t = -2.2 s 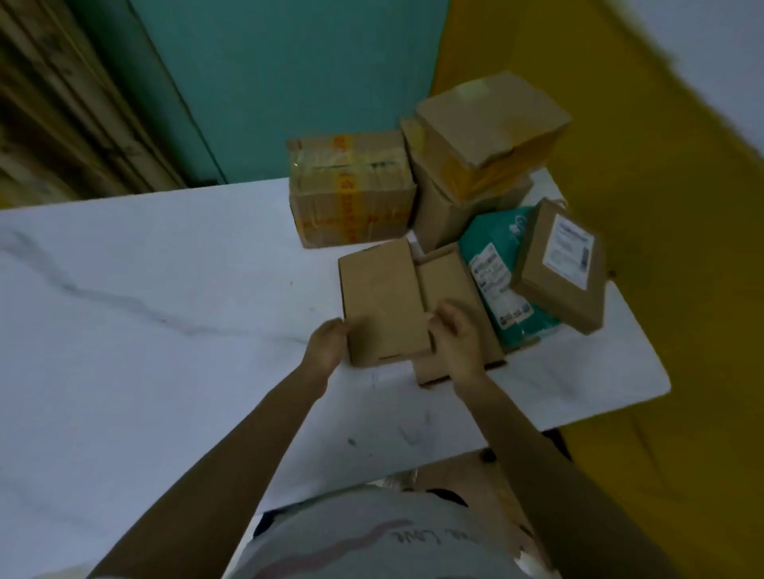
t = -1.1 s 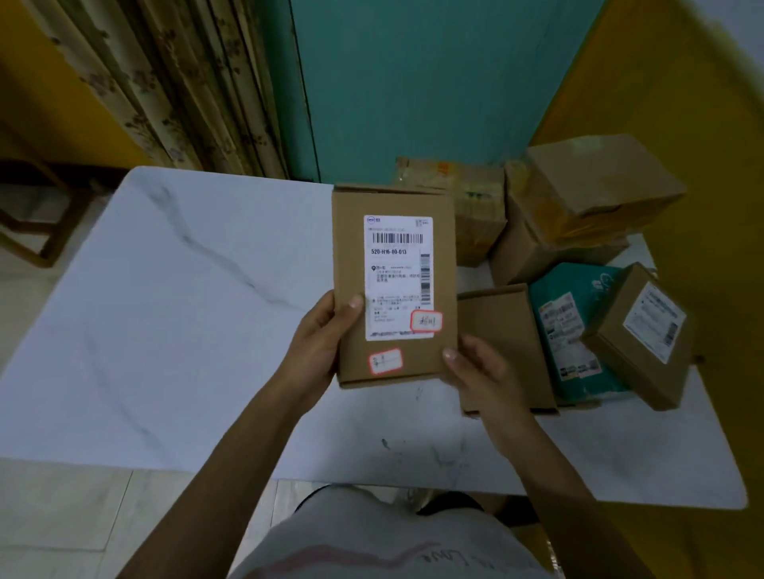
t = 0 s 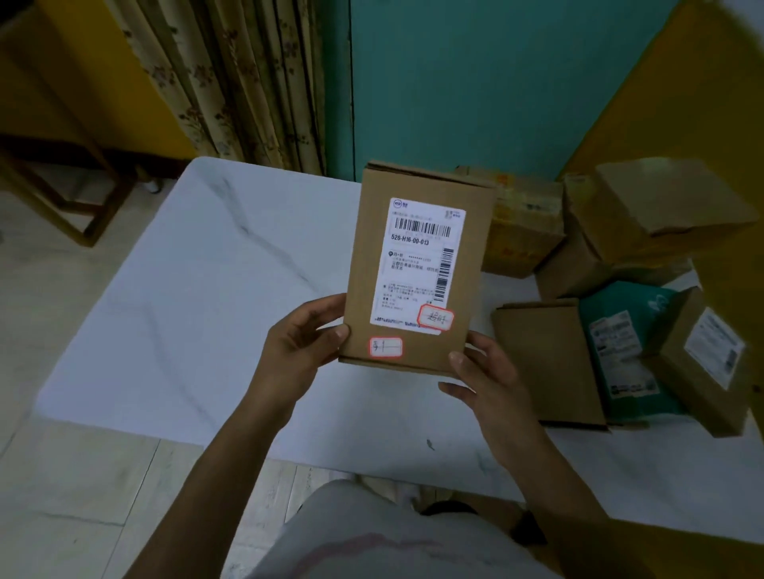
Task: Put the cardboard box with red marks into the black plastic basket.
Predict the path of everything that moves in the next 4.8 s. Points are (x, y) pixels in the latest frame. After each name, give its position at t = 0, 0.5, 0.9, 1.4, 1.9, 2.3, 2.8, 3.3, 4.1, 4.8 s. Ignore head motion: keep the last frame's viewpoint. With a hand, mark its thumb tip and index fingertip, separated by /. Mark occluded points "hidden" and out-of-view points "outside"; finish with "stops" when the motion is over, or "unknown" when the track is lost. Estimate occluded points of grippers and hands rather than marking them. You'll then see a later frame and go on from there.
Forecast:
flat cardboard box with red-bordered stickers: (417, 269) (399, 276) (369, 290) (91, 373) outside outside outside outside outside outside
left hand: (341, 326)/(348, 296) (341, 358)/(340, 322) (323, 391)/(316, 353) (76, 501)/(53, 467) outside outside outside outside outside outside
right hand: (452, 357)/(454, 330) (466, 355)/(461, 327) (455, 353)/(437, 323) (224, 391)/(213, 362) outside outside outside outside outside outside

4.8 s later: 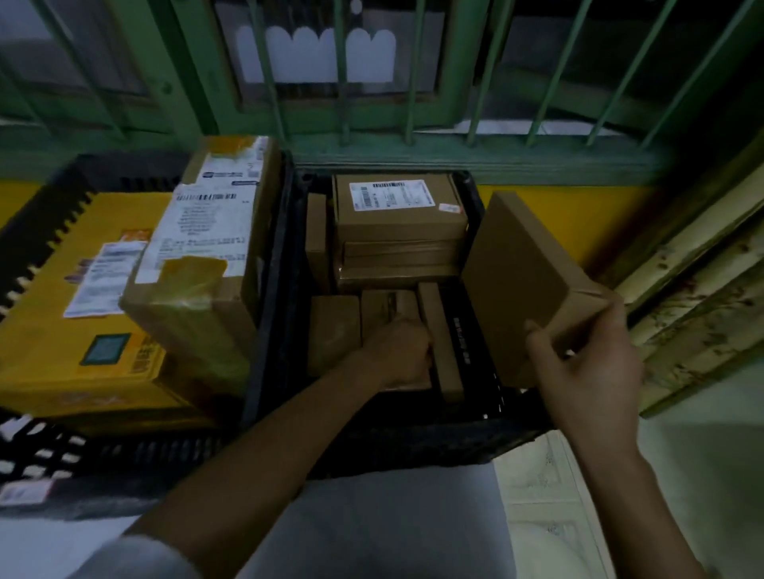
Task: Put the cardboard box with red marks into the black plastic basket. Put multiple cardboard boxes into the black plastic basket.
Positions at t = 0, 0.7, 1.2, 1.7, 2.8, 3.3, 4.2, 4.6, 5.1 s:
flat cardboard box with red-bordered stickers: (525, 290) (451, 314) (430, 390) (439, 419) hidden hidden hidden hidden hidden
left hand: (425, 349)/(417, 356) (369, 305)/(370, 278) (395, 406)/(413, 365) (402, 418)/(408, 418) (612, 356)/(652, 352) unknown
right hand: (526, 323)/(572, 289) (498, 331)/(502, 296) (458, 412)/(440, 358) (489, 385)/(482, 391) outside unknown

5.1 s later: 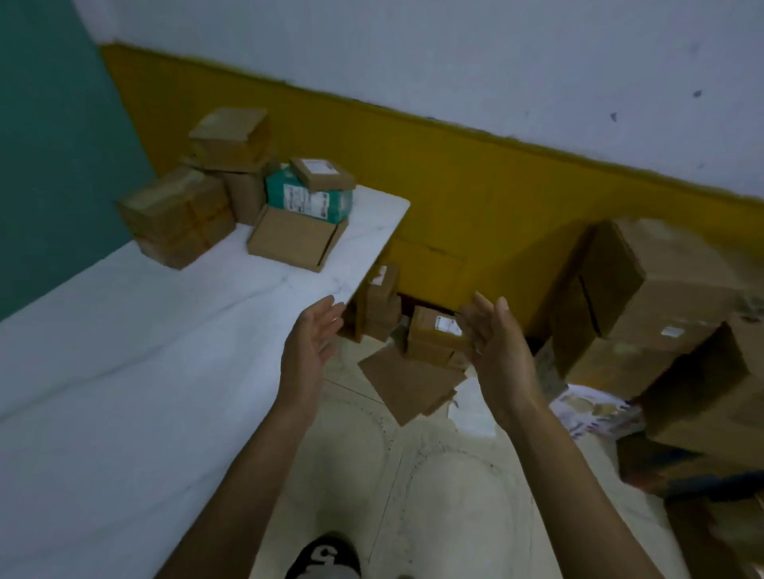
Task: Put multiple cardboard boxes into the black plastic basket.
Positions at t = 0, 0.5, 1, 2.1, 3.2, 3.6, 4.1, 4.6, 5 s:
flat cardboard box with a loose side flap: (294, 238) (294, 238) (294, 238) (265, 205) (242, 193) (248, 179) (253, 175) (262, 208) (229, 288)
left hand: (311, 308)/(335, 295) (290, 246)/(299, 242) (283, 255)/(281, 257) (261, 214)/(232, 216) (227, 181)/(229, 186) (228, 171)/(201, 169) (230, 177)/(215, 166) (253, 218)/(236, 209) (247, 316)/(226, 318)
right hand: (493, 300)/(469, 293) (387, 226)/(381, 236) (345, 215)/(348, 226) (295, 200)/(290, 194) (290, 187)/(274, 185) (292, 178)/(280, 163) (295, 179)/(284, 166) (302, 204)/(289, 196) (277, 267)/(259, 257)

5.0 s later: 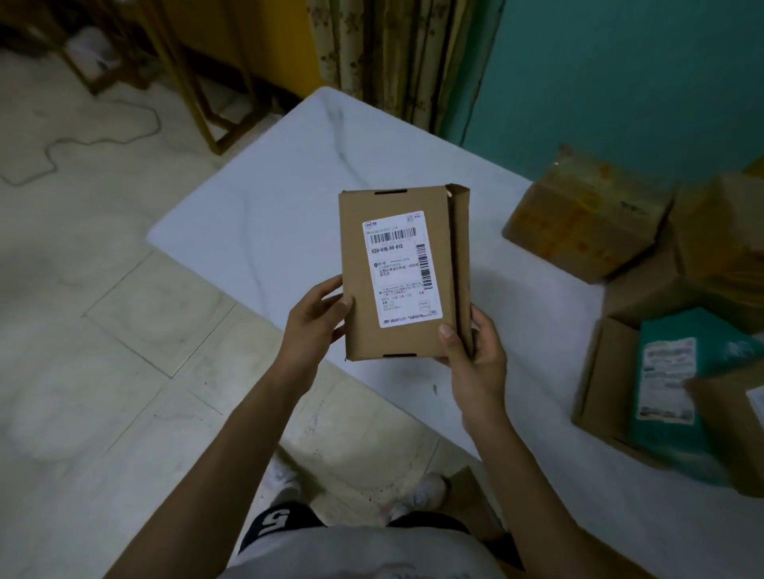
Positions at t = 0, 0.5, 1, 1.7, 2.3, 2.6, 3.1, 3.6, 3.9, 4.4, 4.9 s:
flat cardboard box with a loose side flap: (405, 272) outside outside outside outside outside outside outside outside outside outside
left hand: (349, 295)/(350, 272) outside outside outside outside outside outside outside outside outside outside
right hand: (440, 327)/(456, 300) (79, 259)/(91, 229) outside outside outside outside outside outside outside outside outside

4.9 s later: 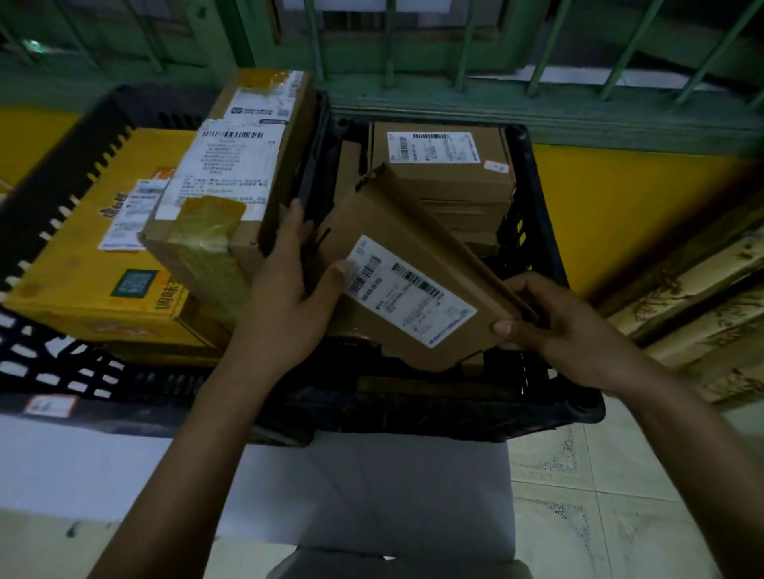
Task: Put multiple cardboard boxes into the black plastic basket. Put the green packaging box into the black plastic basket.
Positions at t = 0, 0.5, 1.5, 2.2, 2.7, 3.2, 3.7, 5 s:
flat cardboard box with a loose side flap: (412, 281) (430, 302) (450, 276) (403, 278) (406, 285) hidden hidden hidden
left hand: (351, 256)/(296, 191) (347, 296)/(336, 261) (427, 291)/(387, 242) (394, 321)/(407, 276) (584, 215)/(606, 214) outside unknown
right hand: (494, 323)/(489, 303) (506, 329)/(485, 286) (496, 227)/(488, 234) (419, 273)/(460, 236) (617, 271)/(591, 263) unknown

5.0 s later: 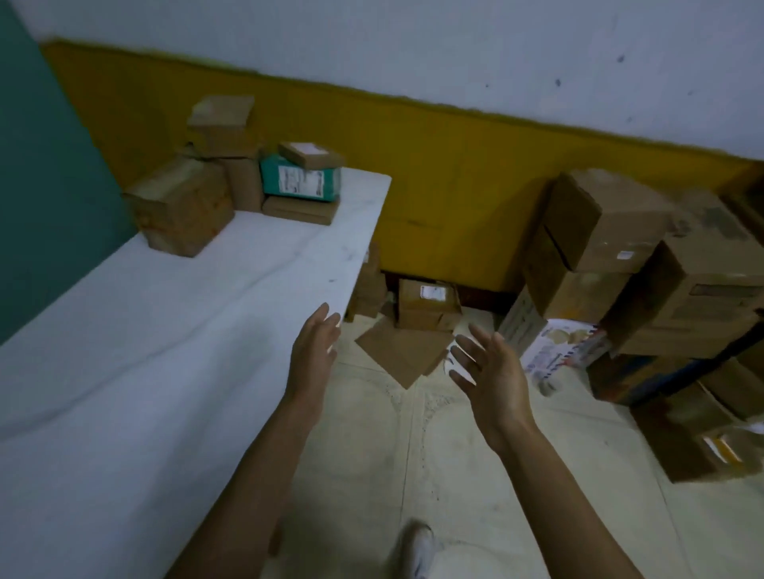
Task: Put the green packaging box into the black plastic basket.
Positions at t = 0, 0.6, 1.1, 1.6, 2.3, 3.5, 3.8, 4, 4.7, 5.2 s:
flat closed cardboard box with a white label: (310, 154) (310, 154) (310, 154) (315, 156) (294, 113) (248, 174) (264, 184) (265, 187) (271, 249) outside
left hand: (328, 317)/(330, 301) (305, 209)/(308, 206) (300, 169)/(301, 168) (308, 151)/(305, 156) (269, 97)/(262, 87) (247, 159)/(216, 146) (266, 168)/(245, 155) (268, 171)/(248, 157) (291, 255)/(274, 251) outside
right hand: (490, 333)/(467, 322) (404, 176)/(389, 185) (366, 145)/(365, 152) (337, 157)/(339, 167) (339, 112)/(326, 101) (316, 164)/(288, 180) (291, 159)/(272, 145) (290, 161)/(267, 152) (277, 213)/(252, 214) (248, 500)/(192, 526)

